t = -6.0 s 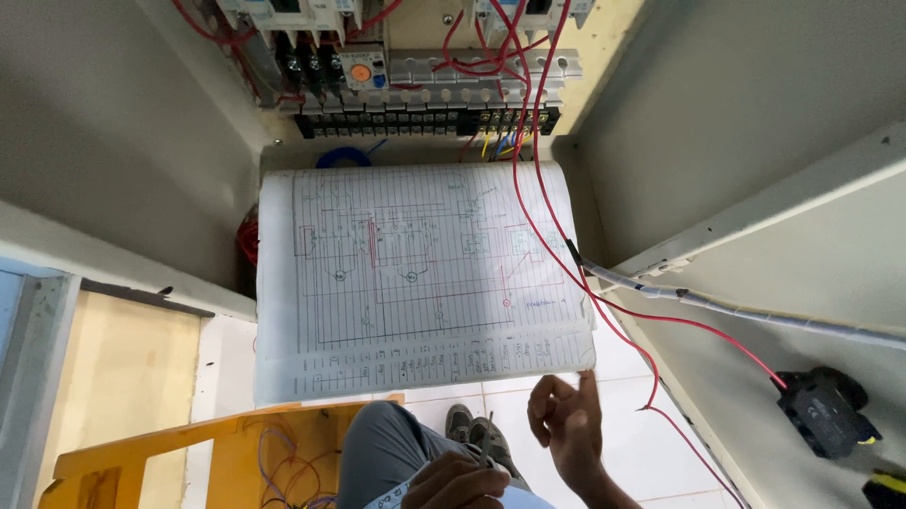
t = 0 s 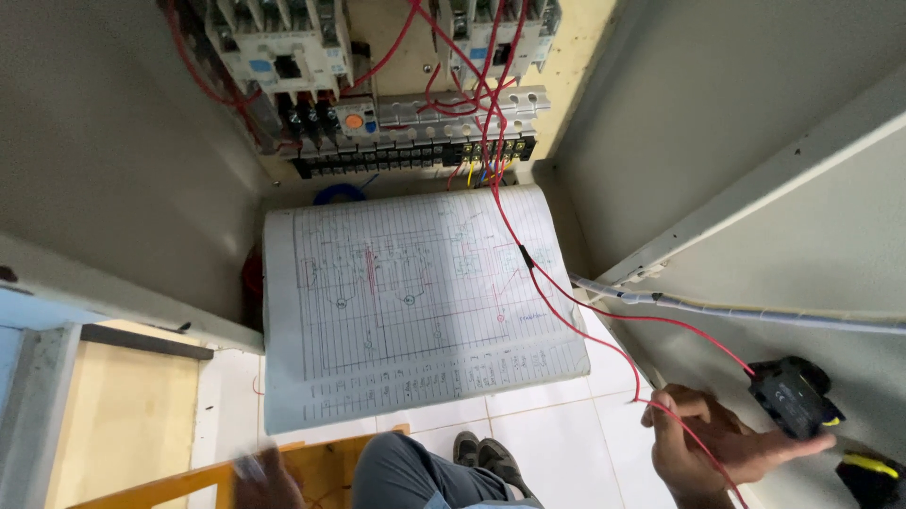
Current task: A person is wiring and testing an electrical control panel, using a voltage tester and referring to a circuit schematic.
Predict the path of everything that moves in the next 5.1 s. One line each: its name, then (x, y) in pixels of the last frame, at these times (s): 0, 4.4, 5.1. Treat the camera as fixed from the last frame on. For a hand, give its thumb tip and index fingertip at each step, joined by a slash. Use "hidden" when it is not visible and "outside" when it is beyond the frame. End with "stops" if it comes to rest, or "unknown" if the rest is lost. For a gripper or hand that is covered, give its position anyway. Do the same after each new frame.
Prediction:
left hand: (258, 421)/(248, 441) (348, 350)/(316, 341) unknown
right hand: (675, 388)/(814, 431) (770, 416)/(758, 415) (819, 430)/(758, 407)

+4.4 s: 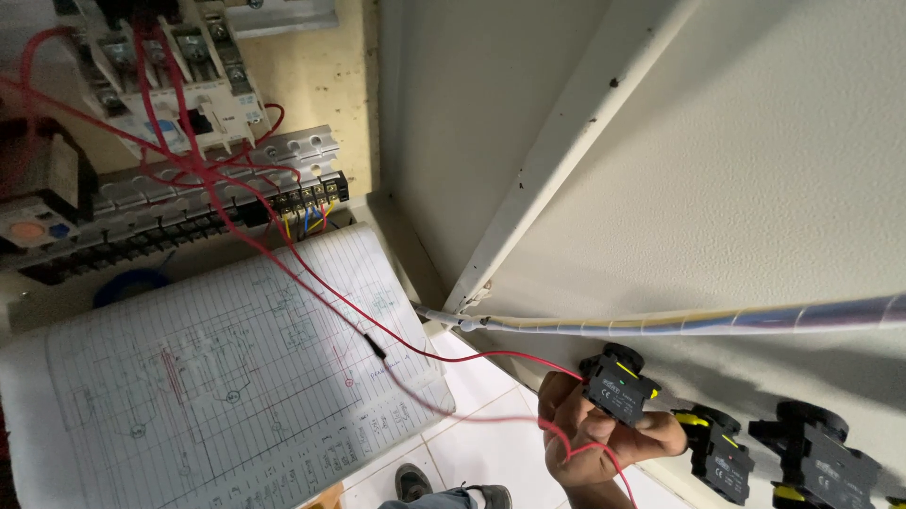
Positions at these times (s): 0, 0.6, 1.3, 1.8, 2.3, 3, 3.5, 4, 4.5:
right hand: (611, 409)/(608, 405) (656, 403)/(611, 392) (621, 405)/(623, 369) (579, 389)/(623, 403) (586, 401)/(641, 404) (564, 397)/(609, 417) (575, 404)/(614, 415) (573, 401)/(619, 411) (569, 396)/(617, 411)

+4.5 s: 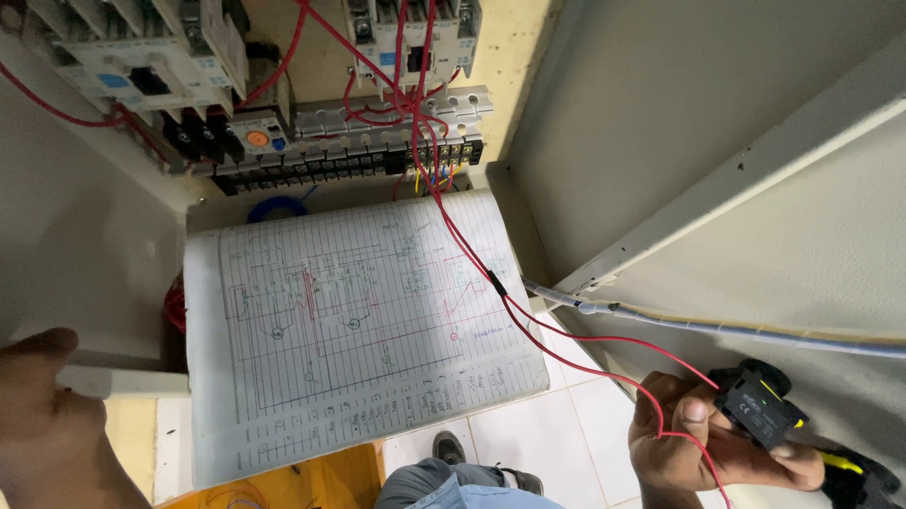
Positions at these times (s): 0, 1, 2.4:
left hand: (83, 401)/(68, 342) (87, 411)/(67, 368) (72, 404)/(72, 337)

